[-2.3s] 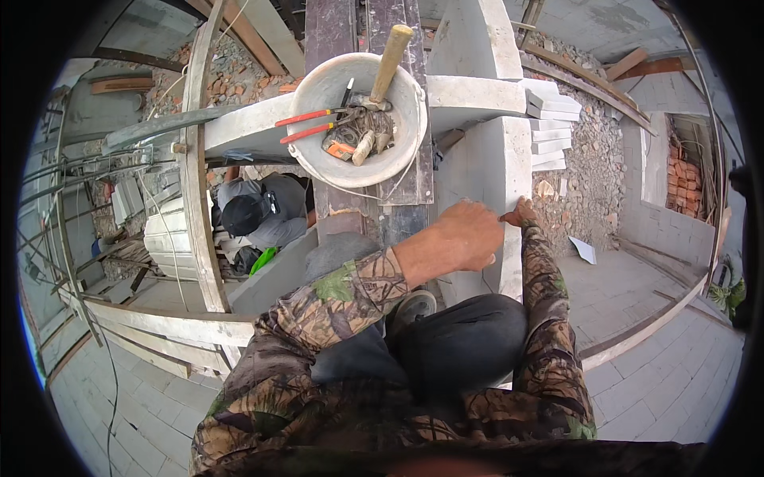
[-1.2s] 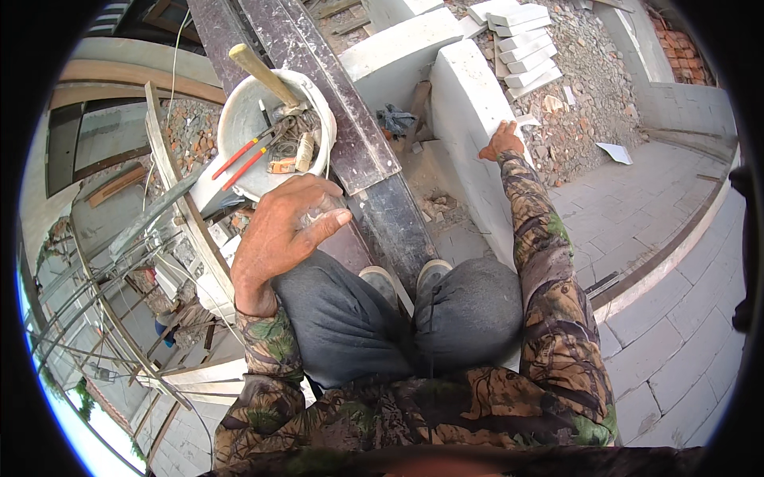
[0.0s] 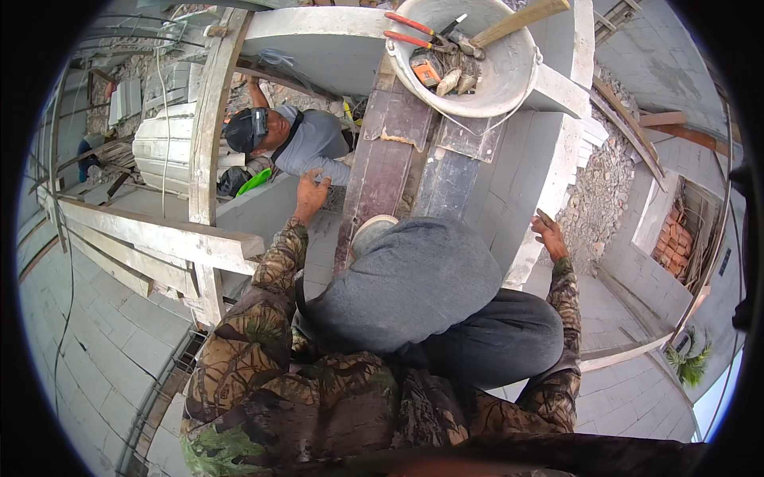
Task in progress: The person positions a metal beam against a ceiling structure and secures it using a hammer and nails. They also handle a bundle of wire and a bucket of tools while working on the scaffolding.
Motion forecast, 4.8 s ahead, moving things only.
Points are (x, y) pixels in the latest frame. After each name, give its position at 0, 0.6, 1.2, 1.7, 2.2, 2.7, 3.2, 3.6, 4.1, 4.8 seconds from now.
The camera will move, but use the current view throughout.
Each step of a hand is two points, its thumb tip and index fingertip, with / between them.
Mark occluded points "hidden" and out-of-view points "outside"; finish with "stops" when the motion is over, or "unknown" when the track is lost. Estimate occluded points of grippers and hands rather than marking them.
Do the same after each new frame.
weathered wooden batten: hidden (334, 166) (301, 136) (223, 92) hidden hidden outside outside hidden hidden
left hand: (329, 179)/(320, 168) (336, 185)/(320, 157) (268, 127)/(255, 121) (71, 101)/(110, 60) unknown
right hand: (533, 222)/(539, 212) (499, 224)/(506, 212) (508, 217)/(515, 207) (531, 135)/(529, 124) (589, 275)/(582, 261) unknown

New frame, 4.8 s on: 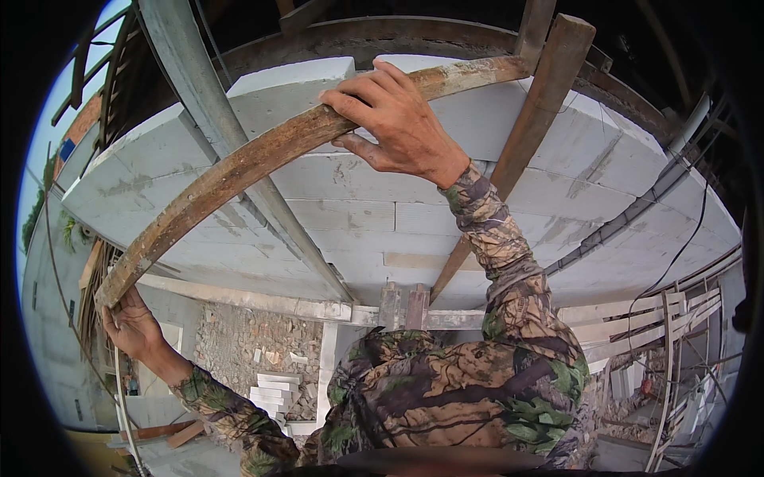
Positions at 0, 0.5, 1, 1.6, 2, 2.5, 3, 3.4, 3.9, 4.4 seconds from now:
weathered wooden batten: (281, 143) (294, 86) (285, 61) (288, 3) (330, 38) outside (375, 3) outside outside (402, 12)
left hand: (105, 307)/(107, 283) (95, 212)/(102, 192) (80, 175)/(86, 153) (103, 88)/(115, 76) (165, 89)/(159, 93) (188, 111)/(190, 104) (250, 245)/(257, 243) (260, 278)/(268, 276) (268, 304)/(274, 302) (280, 334)/(285, 333)
right hand: (341, 143)/(326, 102) (401, 84)/(396, 48) (406, 70)/(409, 34) (470, 37)/(465, 1) (477, 61)/(473, 28) (473, 37)/(478, 10) (463, 37)/(464, 9) outside outside (427, 28)/(435, 5)

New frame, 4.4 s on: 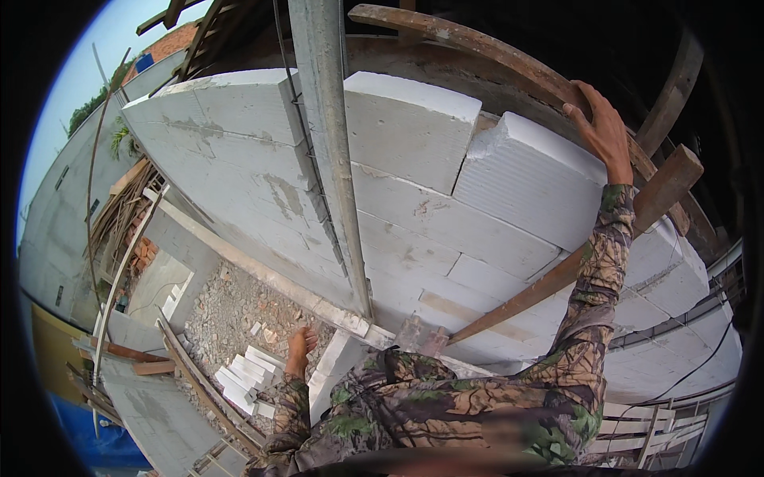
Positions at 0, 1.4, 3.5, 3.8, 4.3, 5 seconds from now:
left hand: (305, 328)/(309, 327) (410, 457)/(414, 451) outside outside outside outside
right hand: (567, 106)/(577, 86) (244, 326)/(238, 324) outside outside outside unknown

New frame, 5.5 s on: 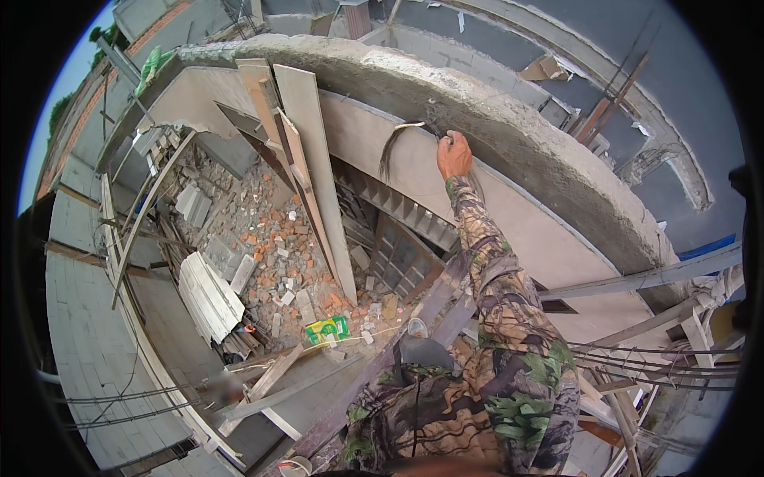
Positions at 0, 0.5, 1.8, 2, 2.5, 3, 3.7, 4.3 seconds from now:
bundle of dark tie wire: (420, 124) (421, 128) (416, 149) (404, 148) (395, 152) (402, 147) stops
left hand: (351, 397)/(356, 397) (337, 387)/(341, 388) (384, 216)/(385, 218) (404, 162)/(398, 161) (417, 155)/(420, 158) (421, 155)/(424, 155) stops
right hand: (446, 137)/(451, 133) (429, 123)/(423, 124) (435, 164)/(442, 149) (431, 167)/(434, 162) (428, 167)/(429, 169) (435, 171)/(439, 167) (433, 170)/(437, 170) (440, 166)/(439, 168)

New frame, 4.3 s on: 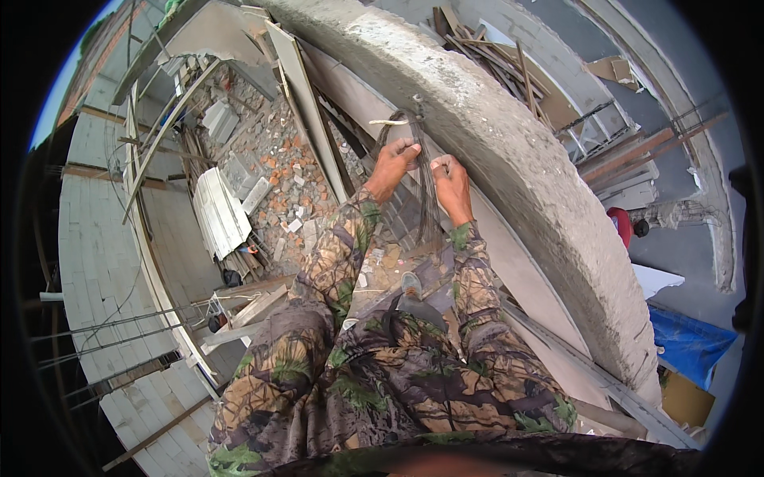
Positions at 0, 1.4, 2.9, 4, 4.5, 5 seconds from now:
bundle of dark tie wire: (409, 122) (411, 119) (288, 221) (299, 403) (345, 452) (356, 475)
left hand: (420, 144)/(422, 147) (423, 150)/(425, 148) (274, 220)/(295, 212) (302, 429)/(300, 418) (358, 475)/(352, 468) outside
right hand: (437, 163)/(436, 164) (435, 158)/(440, 157) (336, 222)/(339, 223) (275, 356)/(276, 355) (217, 334)/(221, 329) (185, 329)/(190, 326)

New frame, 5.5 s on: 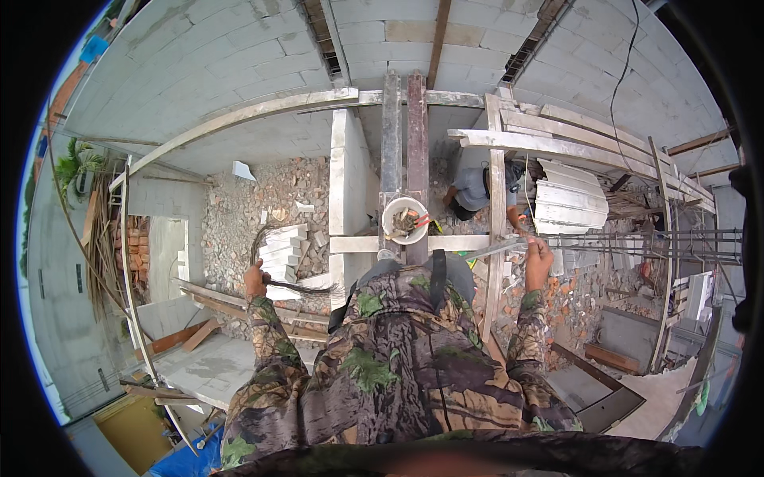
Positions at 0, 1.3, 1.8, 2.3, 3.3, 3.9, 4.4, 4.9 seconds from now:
bundle of dark tie wire: (257, 268) (271, 67) (227, 59) (176, 19) outside outside stops
left hand: (258, 259)/(261, 263) (286, 50)/(277, 66) (231, 48)/(232, 60) (180, 11)/(182, 14) outside (348, 14)/(349, 17) outside/(353, 2) outside
right hand: (531, 240)/(526, 243) (484, 108)/(482, 110) (493, 93)/(492, 98) (467, 83)/(464, 84) (436, 72)/(436, 75) outside outside outside

